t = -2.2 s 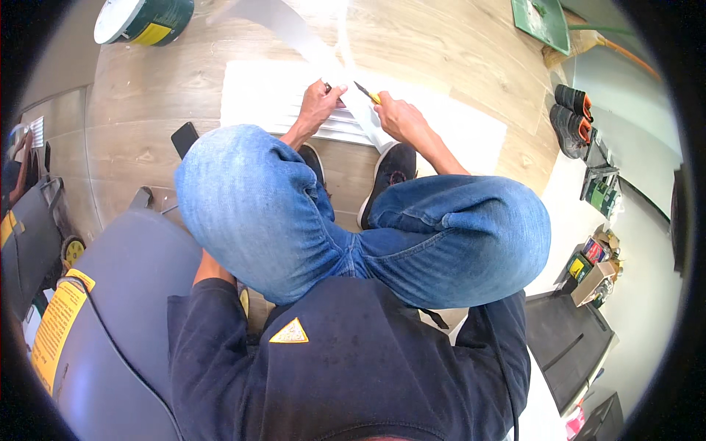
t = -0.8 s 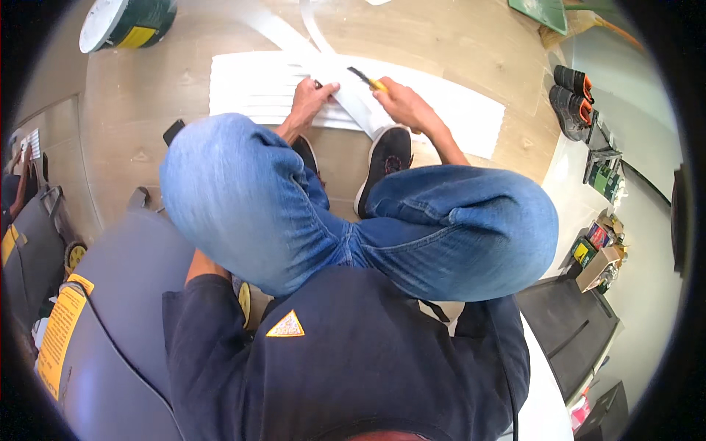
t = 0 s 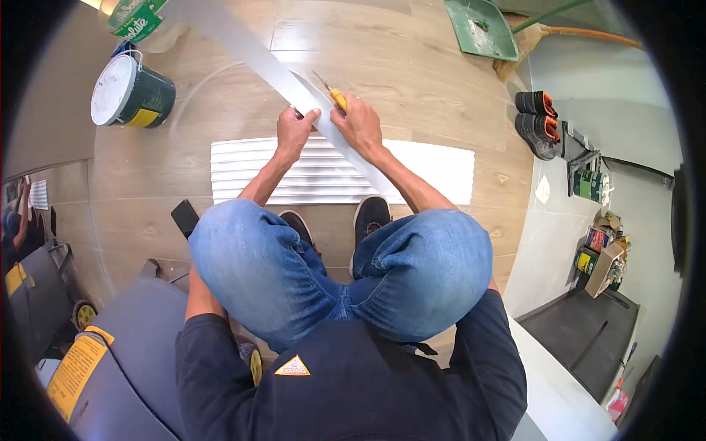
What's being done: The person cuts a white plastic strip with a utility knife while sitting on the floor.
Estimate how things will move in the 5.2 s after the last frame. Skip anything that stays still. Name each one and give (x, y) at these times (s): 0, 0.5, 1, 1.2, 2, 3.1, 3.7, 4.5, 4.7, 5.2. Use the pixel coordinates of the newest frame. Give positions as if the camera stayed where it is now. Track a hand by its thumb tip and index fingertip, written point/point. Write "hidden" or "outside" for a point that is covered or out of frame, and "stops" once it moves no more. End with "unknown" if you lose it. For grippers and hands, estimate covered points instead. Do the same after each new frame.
white plastic strip: (281, 79) (294, 75) (284, 84) (274, 86) (285, 94) stops
yellow utility knife: (336, 97) (345, 86) (331, 81) (322, 94) (311, 88) (309, 89) (308, 90) (308, 90) (308, 89) (312, 94)
left hand: (318, 111)/(316, 108) (312, 90)/(315, 87) (293, 89)/(292, 88) (288, 90)/(285, 87) (281, 85)/(274, 85) stops
right hand: (335, 112)/(341, 106) (330, 94)/(332, 95) (329, 91)/(334, 82) (321, 104)/(323, 92) (316, 93)/(319, 89) (314, 94)/(318, 89) (313, 95)/(317, 90) (313, 94)/(317, 89) (313, 95)/(316, 90) (319, 100)/(321, 93)

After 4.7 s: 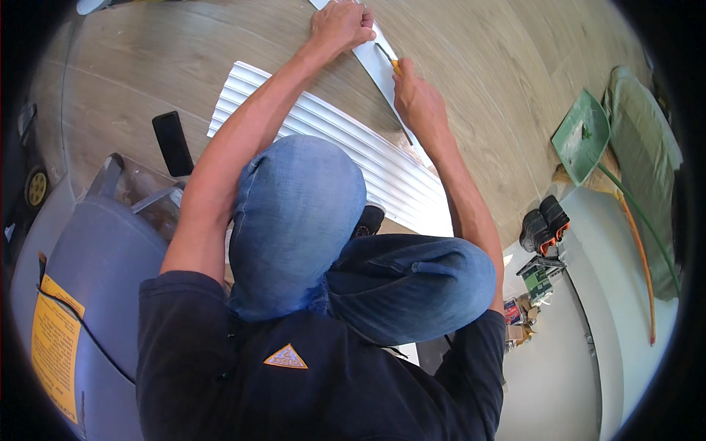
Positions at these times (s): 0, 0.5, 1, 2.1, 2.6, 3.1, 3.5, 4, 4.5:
yellow utility knife: (395, 65) (395, 71) (405, 88) (428, 135) (438, 162) (444, 179) (453, 126) (425, 126) (407, 134)
left hand: (369, 29)/(361, 26) (370, 34)/(361, 28) (369, 33)/(360, 28) (366, 31)/(357, 26) (365, 32)/(355, 28) (364, 29)/(354, 25) (370, 30)/(360, 22) (362, 43)/(360, 26) (366, 134)/(370, 117)
right hand: (396, 78)/(403, 72) (397, 85)/(404, 77) (407, 102)/(414, 94) (430, 146)/(435, 138) (438, 173)/(444, 165) (448, 186)/(453, 178) (451, 117)/(439, 132) (410, 130)/(409, 131) (387, 135)/(384, 131)

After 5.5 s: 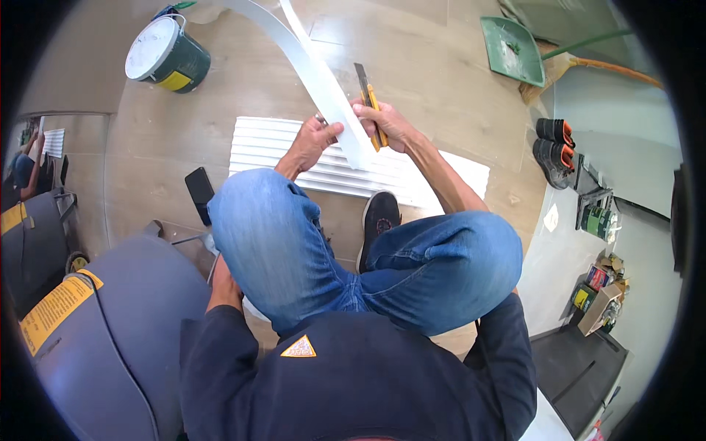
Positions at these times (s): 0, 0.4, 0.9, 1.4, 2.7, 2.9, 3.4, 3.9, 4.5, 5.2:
white plastic strip: (303, 57) (312, 43) (285, 78) (286, 75) (290, 95) (286, 92) (274, 95) (280, 108) (276, 107) (273, 109)
yellow utility knife: (371, 103) (375, 88) (370, 106) (369, 118) (361, 138) (362, 140) (366, 146) (359, 147) (367, 155) (374, 160)
left hand: (343, 124)/(349, 112) (358, 141)/(363, 133) (334, 107)/(335, 101) (331, 111)/(330, 108) (335, 132)/(336, 130) (336, 133)/(335, 130) (338, 144)/(337, 142) (339, 146)/(337, 142) (341, 151)/(341, 148) (348, 160)/(347, 160)
right hand: (356, 108)/(351, 111) (360, 97)/(358, 99) (360, 120)/(362, 122) (375, 133)/(371, 118) (365, 151)/(375, 145) (367, 153)/(376, 147) (373, 156)/(382, 152) (363, 157)/(369, 152) (374, 164)/(379, 159) (381, 170)/(388, 166)

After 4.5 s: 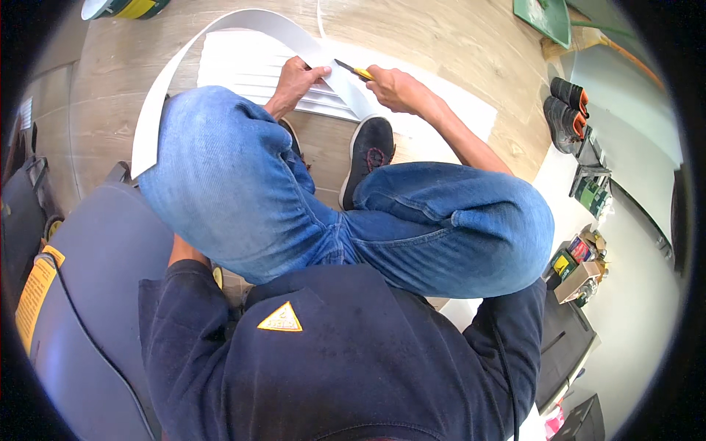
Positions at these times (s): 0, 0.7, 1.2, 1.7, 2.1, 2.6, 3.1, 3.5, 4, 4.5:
white plastic strip: (254, 19) (251, 21) (242, 10) (244, 34) (247, 10) (302, 82) (295, 83) (299, 86) (308, 79) (306, 78)
yellow utility knife: (361, 74) (369, 81) (367, 81) (370, 89) (372, 81) (376, 85) (374, 88) (371, 91) (379, 94) (373, 84)
left hand: (330, 68)/(330, 65) (338, 79)/(336, 78) (343, 85)/(340, 88) (345, 87)/(340, 89) (349, 81)/(344, 82) (349, 84)/(344, 86) (340, 87)/(335, 91) (342, 89)/(339, 88) (349, 87)/(345, 91) (347, 79)/(346, 76)
right hand: (369, 85)/(375, 80) (377, 92)/(385, 89) (374, 94)/(380, 89) (377, 100)/(384, 95) (377, 94)/(384, 89) (382, 97)/(390, 94) (379, 99)/(386, 95) (379, 103)/(385, 99) (386, 105)/(393, 101) (375, 96)/(381, 92)

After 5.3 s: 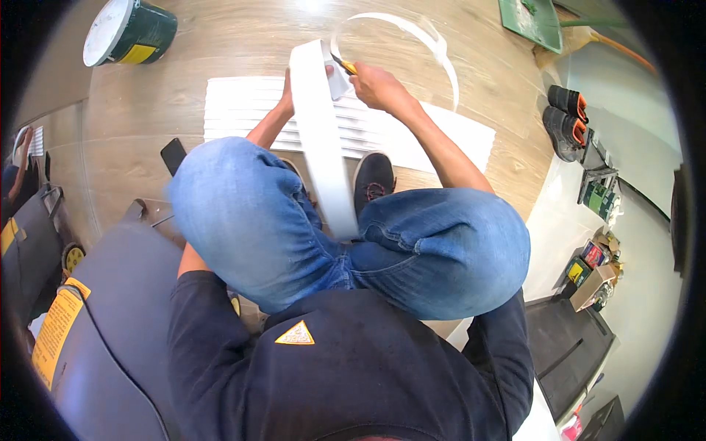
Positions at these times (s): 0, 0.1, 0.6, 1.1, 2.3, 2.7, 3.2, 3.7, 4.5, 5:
white plastic strip: (309, 83) (308, 77) (311, 55) (263, 75) (288, 78) (312, 74) (315, 60) (308, 62) (301, 86) (296, 81)
yellow utility knife: (349, 67) (349, 67) (346, 66) (343, 64) (338, 59) (343, 61) (341, 64) (336, 65) (328, 67) (327, 66)
left hand: (330, 65)/(322, 61) (321, 63)/(315, 62) (315, 64)/(315, 59) (318, 62)/(316, 61) (320, 66)/(314, 62) (324, 67)/(322, 68) (322, 60)/(317, 59) (307, 64)/(307, 58) (307, 67)/(305, 70) (302, 63)/(300, 66)
right hand: (353, 79)/(361, 77) (355, 79)/(362, 77) (349, 80)/(354, 73) (350, 78)/(353, 67) (342, 73)/(349, 67) (347, 75)/(354, 71) (343, 77)/(352, 74) (330, 79)/(338, 73) stops

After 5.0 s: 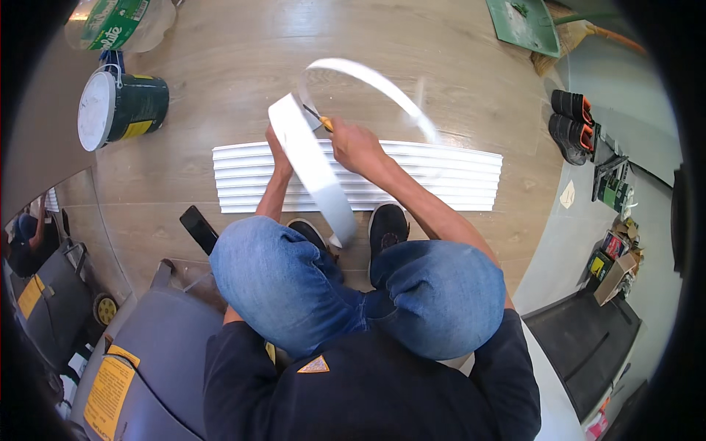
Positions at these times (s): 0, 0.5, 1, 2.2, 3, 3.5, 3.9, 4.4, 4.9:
white plastic strip: (298, 138) (305, 145) (299, 146) (311, 133) (290, 144) (320, 138) (292, 152) (283, 154) (280, 155)

